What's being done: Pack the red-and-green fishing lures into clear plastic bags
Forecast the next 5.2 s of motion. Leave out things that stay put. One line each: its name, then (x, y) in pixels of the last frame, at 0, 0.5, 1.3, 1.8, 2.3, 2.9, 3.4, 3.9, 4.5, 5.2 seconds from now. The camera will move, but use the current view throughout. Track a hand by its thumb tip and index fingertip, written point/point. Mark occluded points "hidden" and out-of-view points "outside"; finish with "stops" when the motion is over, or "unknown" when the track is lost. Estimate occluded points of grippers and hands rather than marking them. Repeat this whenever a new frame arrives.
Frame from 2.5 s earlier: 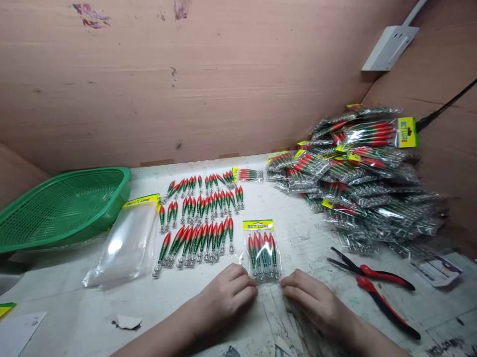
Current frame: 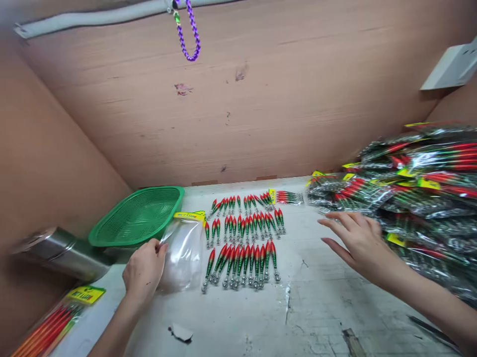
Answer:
clear plastic bag with yellow header: (181, 250) (159, 233) (237, 265) (248, 268) (242, 265) (231, 259) (223, 257) (227, 259) (230, 263) (236, 267)
red-and-green fishing lure: (274, 260) (274, 260) (281, 295) (260, 275) (251, 259) (238, 262) (221, 264) (223, 265) (225, 267) (230, 269)
red-and-green fishing lure: (268, 260) (268, 260) (268, 260) (268, 260) (268, 260) (268, 260) (268, 260) (269, 256) (316, 285) (278, 298)
red-and-green fishing lure: hidden hidden hidden hidden hidden hidden (258, 261) (258, 261) (294, 295) (293, 297)
left hand: (164, 243)/(162, 251) (170, 247)/(161, 246) (252, 256)/(244, 260) (245, 253)/(264, 253) (254, 264)/(268, 257) (242, 265)/(253, 251) (224, 247)/(237, 236) (224, 244)/(236, 234) (231, 246)/(243, 240) (235, 249)/(250, 244)
right hand: (322, 236)/(317, 225) (300, 286)/(291, 281) (308, 348)/(295, 336) (305, 329)/(276, 310) (288, 317)/(267, 304) (266, 278)/(259, 264) (280, 276)/(271, 265) (276, 277)/(269, 277) (334, 309)/(329, 300) (320, 338)/(298, 331)

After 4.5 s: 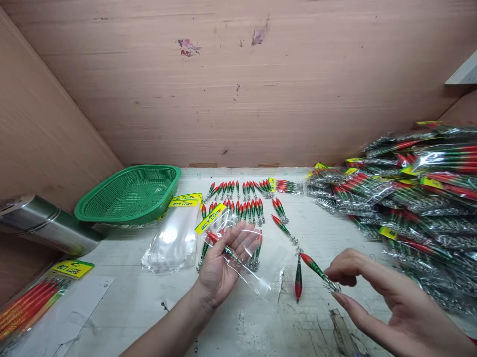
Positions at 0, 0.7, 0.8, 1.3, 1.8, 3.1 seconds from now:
clear plastic bag with yellow header: (233, 244) (239, 248) (242, 249) (245, 250) (237, 246) (241, 254)
red-and-green fishing lure: (224, 248) (228, 251) (231, 253) (238, 258) (230, 250) (233, 255)
red-and-green fishing lure: (317, 270) (280, 279) (272, 273) (252, 244) (236, 242) (238, 250)
red-and-green fishing lure: (299, 278) (302, 280) (302, 280) (300, 283) (299, 285) (281, 282)
left hand: (232, 228)/(244, 224) (236, 231)/(251, 227) (238, 233)/(253, 229) (247, 239)/(262, 238) (234, 231)/(250, 226) (240, 236)/(251, 231)
right hand: (336, 292)/(332, 284) (322, 318)/(303, 312) (307, 310)/(284, 302) (284, 275)/(271, 271) (314, 260)/(300, 261) (309, 313)/(294, 305)

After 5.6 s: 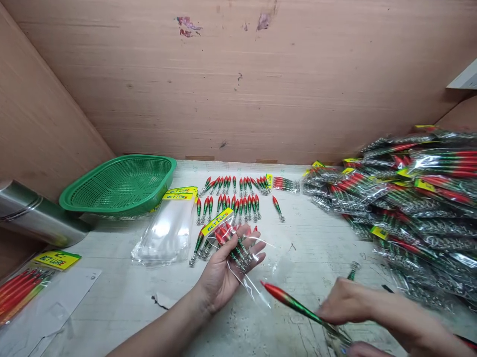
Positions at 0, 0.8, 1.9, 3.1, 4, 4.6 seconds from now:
clear plastic bag with yellow header: (236, 249) (240, 254) (244, 254) stops
red-and-green fishing lure: (229, 251) (234, 256) (237, 259) stops
red-and-green fishing lure: (235, 247) (240, 253) (243, 255) stops
red-and-green fishing lure: (240, 243) (245, 249) (249, 252) stops
red-and-green fishing lure: hidden (260, 256) (259, 254) (254, 249) stops
red-and-green fishing lure: (350, 277) (350, 277) (350, 277) (370, 305) (312, 283) (311, 289)
left hand: (239, 235)/(246, 227) (244, 240)/(252, 234) (248, 244)/(255, 235) (251, 249)/(258, 241) stops

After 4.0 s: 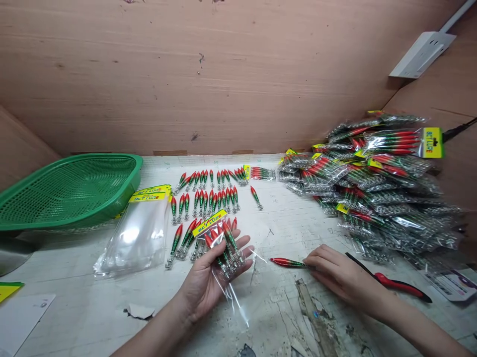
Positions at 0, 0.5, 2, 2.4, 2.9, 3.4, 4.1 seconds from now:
clear plastic bag with yellow header: (224, 250) (224, 249) (225, 254) (225, 252) (226, 253) (227, 254) (241, 263)
red-and-green fishing lure: (217, 255) (217, 253) (217, 257) (217, 256) (219, 258) (219, 259) (229, 264)
red-and-green fishing lure: (223, 251) (223, 249) (223, 252) (223, 251) (225, 253) (225, 254) (235, 261)
red-and-green fishing lure: (227, 246) (227, 245) (229, 247) (228, 247) (231, 249) (231, 249) (241, 259)
red-and-green fishing lure: (232, 240) (232, 239) (233, 242) (233, 242) (236, 245) (236, 246) (247, 256)
red-and-green fishing lure: (288, 263) (286, 268) (263, 283) (244, 254) (243, 251) (242, 247) (254, 254)
left hand: (229, 241)/(236, 233) (228, 240)/(236, 233) (229, 242)/(235, 232) (230, 242)/(236, 232) (232, 245)/(242, 235) (234, 247)/(244, 238) (251, 267)/(259, 263)
right hand: (314, 268)/(302, 266) (308, 298)/(297, 294) (288, 326)/(274, 324) (277, 293)/(257, 285) (275, 277)/(259, 281) (271, 275)/(267, 281) (272, 294)/(262, 299)

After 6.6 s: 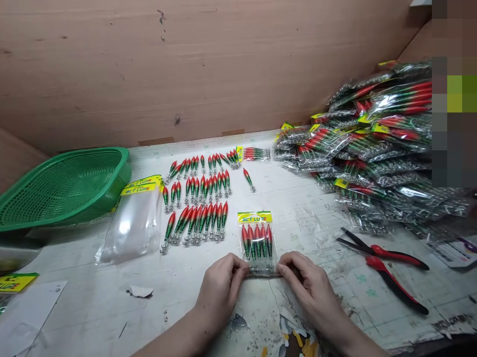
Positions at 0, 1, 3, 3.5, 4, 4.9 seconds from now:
clear plastic bag with yellow header: (257, 244) (266, 245) (385, 80) (385, 80) hidden hidden
clear plastic bag with yellow header: (132, 219) (132, 219) hidden hidden (212, 228) (194, 219)
red-and-green fishing lure: (224, 219) (224, 219) (224, 219) (224, 219) (224, 219) (256, 211)
left hand: (245, 266)/(246, 276) (256, 249)/(241, 259) unknown
right hand: (282, 264)/(281, 275) (269, 252)/(276, 256) (305, 227)/(300, 211) (261, 279)/(257, 239) (242, 253)/(247, 251) (266, 216)/(267, 217)

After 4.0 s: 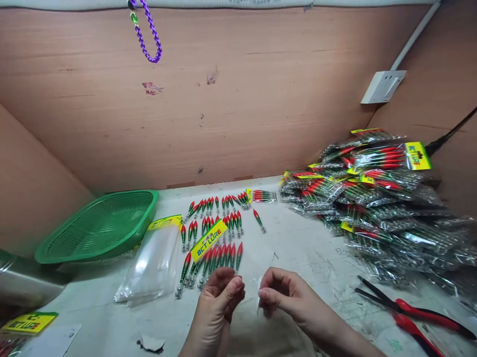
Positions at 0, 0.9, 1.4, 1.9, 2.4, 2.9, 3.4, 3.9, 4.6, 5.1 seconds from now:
clear plastic bag with yellow header: (224, 271) (201, 260) (209, 263) (218, 260) (215, 266) (198, 257) (199, 256) (205, 253) (215, 257) (214, 260)
red-and-green fishing lure: (238, 258) (266, 252) (237, 261) (229, 263) (223, 269) (192, 255) (187, 252) (193, 254) (209, 269) (209, 264)
red-and-green fishing lure: (232, 259) (232, 259) (232, 259) (232, 259) (232, 259) (232, 259) (237, 265) (235, 272) (217, 261) (208, 256)
left hand: (243, 280)/(232, 272) (205, 249)/(200, 246) (218, 255)/(213, 253) (231, 264)/(227, 258) (215, 253)/(227, 249) (196, 244)/(203, 235) (185, 238)/(194, 229) (190, 238)/(198, 230) (211, 247)/(223, 244) (212, 248)/(225, 244)
right hand: (259, 293)/(262, 294) (277, 256)/(278, 258) (253, 277)/(243, 275) (245, 278)/(238, 278) (242, 284)/(232, 273) (241, 266)/(233, 261) (247, 280)/(240, 280) (239, 288)/(232, 283) (237, 283)/(225, 284) (232, 275)/(222, 278)

